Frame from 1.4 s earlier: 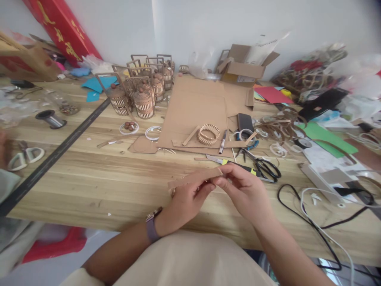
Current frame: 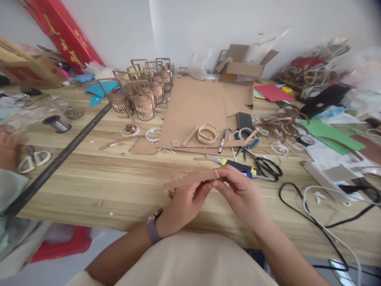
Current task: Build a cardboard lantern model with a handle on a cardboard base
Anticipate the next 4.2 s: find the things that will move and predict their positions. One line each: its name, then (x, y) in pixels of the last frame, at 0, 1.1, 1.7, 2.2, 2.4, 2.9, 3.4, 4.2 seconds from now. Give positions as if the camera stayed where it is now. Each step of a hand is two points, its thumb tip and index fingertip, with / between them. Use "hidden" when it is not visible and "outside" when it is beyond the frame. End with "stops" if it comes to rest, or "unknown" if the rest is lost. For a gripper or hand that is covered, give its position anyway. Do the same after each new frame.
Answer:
cardboard lantern with handle: (185, 183) (182, 173) (186, 166) stops
left hand: (212, 184)/(217, 177) (205, 178)/(208, 182) (208, 176)/(210, 175) (209, 175)/(211, 177) (211, 174)/(213, 176) (210, 175)/(213, 172) (211, 173)/(215, 170) (211, 170)/(215, 168)
right hand: (211, 179)/(206, 180) (210, 177)/(203, 173) (211, 172)/(208, 174) (211, 173)/(207, 174) (212, 172)/(209, 173) (213, 171)/(208, 171) (213, 169)/(207, 168) (216, 167)/(209, 164)

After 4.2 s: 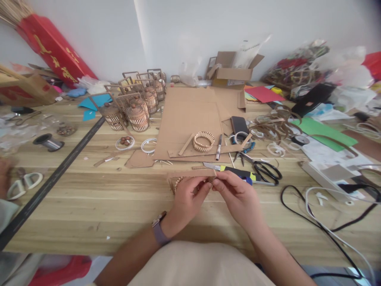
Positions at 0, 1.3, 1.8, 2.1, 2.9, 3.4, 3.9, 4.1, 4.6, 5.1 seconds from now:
blue hot glue gun: (246, 180) (246, 180) (246, 180) (246, 180) (246, 186) (266, 203) (252, 204) (249, 203) stops
left hand: (209, 183)/(212, 180) (214, 197)/(205, 210) (215, 196)/(199, 209) (212, 194)/(212, 198) (208, 187)/(209, 189) (206, 186)/(211, 182) stops
right hand: (213, 180)/(206, 176) (219, 198)/(205, 193) (221, 197)/(210, 195) (229, 180)/(216, 165) (248, 199)/(249, 197) (253, 207)/(247, 211) (242, 209)/(231, 214) (240, 207)/(231, 214) (237, 206)/(234, 214) (237, 205)/(236, 214)

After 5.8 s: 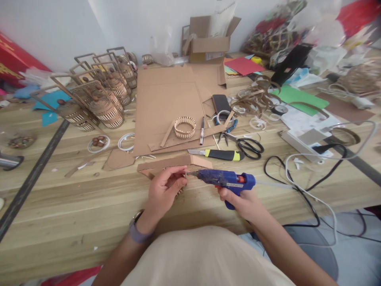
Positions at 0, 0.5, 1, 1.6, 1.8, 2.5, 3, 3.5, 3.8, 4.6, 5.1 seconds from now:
cardboard lantern with handle: (170, 170) (171, 170) (171, 170) (169, 169) (170, 169) (170, 169) (174, 176) (171, 178) stops
blue hot glue gun: (227, 182) (228, 184) (227, 185) (229, 170) (225, 164) (216, 178) stops
left hand: (185, 178)/(186, 169) (186, 178)/(185, 173) (186, 177)/(184, 175) (186, 178)/(182, 179) (186, 177)/(182, 180) (187, 177)/(186, 174) (191, 178)/(193, 171) (192, 178)/(191, 174) (191, 178)/(193, 175) (192, 178)/(195, 170) (193, 177)/(197, 172)
right hand: (217, 188)/(218, 192) (217, 190)/(215, 193) (217, 191)/(214, 193) (219, 172)/(216, 179) (221, 187)/(213, 171) (221, 166)/(210, 153) (197, 176)/(191, 173) (194, 180)/(189, 174) (194, 177)/(191, 176) (190, 174)/(190, 172) (189, 176)/(192, 174)

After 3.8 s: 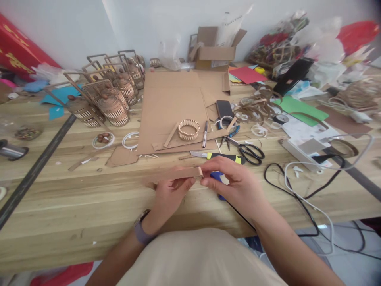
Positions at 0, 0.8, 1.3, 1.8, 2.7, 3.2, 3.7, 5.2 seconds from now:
cardboard lantern with handle: (176, 176) (175, 176) (175, 176) (175, 176) (174, 177) (173, 179) (171, 182) (169, 172)
left hand: (195, 177)/(196, 175) (195, 178)/(199, 170) (197, 177)/(200, 173) (197, 176)/(199, 175) (197, 175)/(200, 168) (189, 170)/(191, 165) (177, 167)/(178, 166) (191, 167)/(194, 161)
right hand: (199, 176)/(196, 175) (195, 173)/(193, 171) (193, 176)/(195, 173) (194, 175)/(195, 172) (196, 174)/(193, 169) (199, 170)/(193, 166) (194, 166)/(191, 165) (190, 164)/(186, 161)

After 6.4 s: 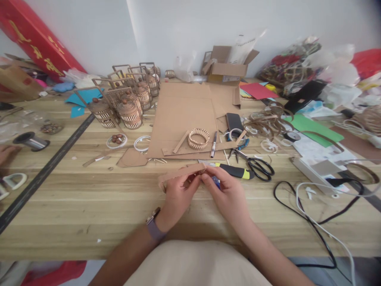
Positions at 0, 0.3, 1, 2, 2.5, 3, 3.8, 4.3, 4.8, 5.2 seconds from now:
left hand: (199, 175)/(203, 169) (200, 176)/(206, 170) (202, 177)/(208, 173) (202, 177)/(207, 176) (202, 177)/(207, 176) (202, 177)/(206, 175) (201, 177)/(206, 173) stops
right hand: (204, 174)/(198, 169) (199, 174)/(203, 179) (204, 172)/(206, 182) (204, 171)/(206, 183) (205, 172)/(206, 184) (205, 172)/(206, 183) (204, 173)/(207, 184) (203, 174)/(207, 184) (203, 175)/(206, 183) (203, 175)/(210, 185)

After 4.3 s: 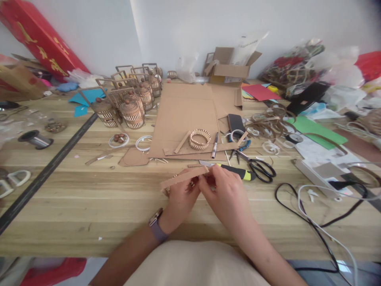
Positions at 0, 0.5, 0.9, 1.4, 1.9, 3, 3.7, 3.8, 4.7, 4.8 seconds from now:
left hand: (203, 177)/(208, 173) (203, 177)/(209, 174) (203, 178)/(207, 173) (205, 179)/(208, 174) (204, 179)/(207, 175) (203, 178)/(204, 175) (201, 183)/(204, 177) (201, 183)/(203, 178) (204, 186)/(201, 178) (204, 187)/(201, 177)
right hand: (204, 175)/(208, 184) (204, 175)/(208, 184) (204, 176)/(211, 185) (207, 177)/(213, 185) (202, 179)/(212, 185) (213, 177)/(212, 187) (218, 177)/(213, 180) (213, 179)/(209, 181) (207, 181)/(209, 192) (211, 180)/(212, 192)

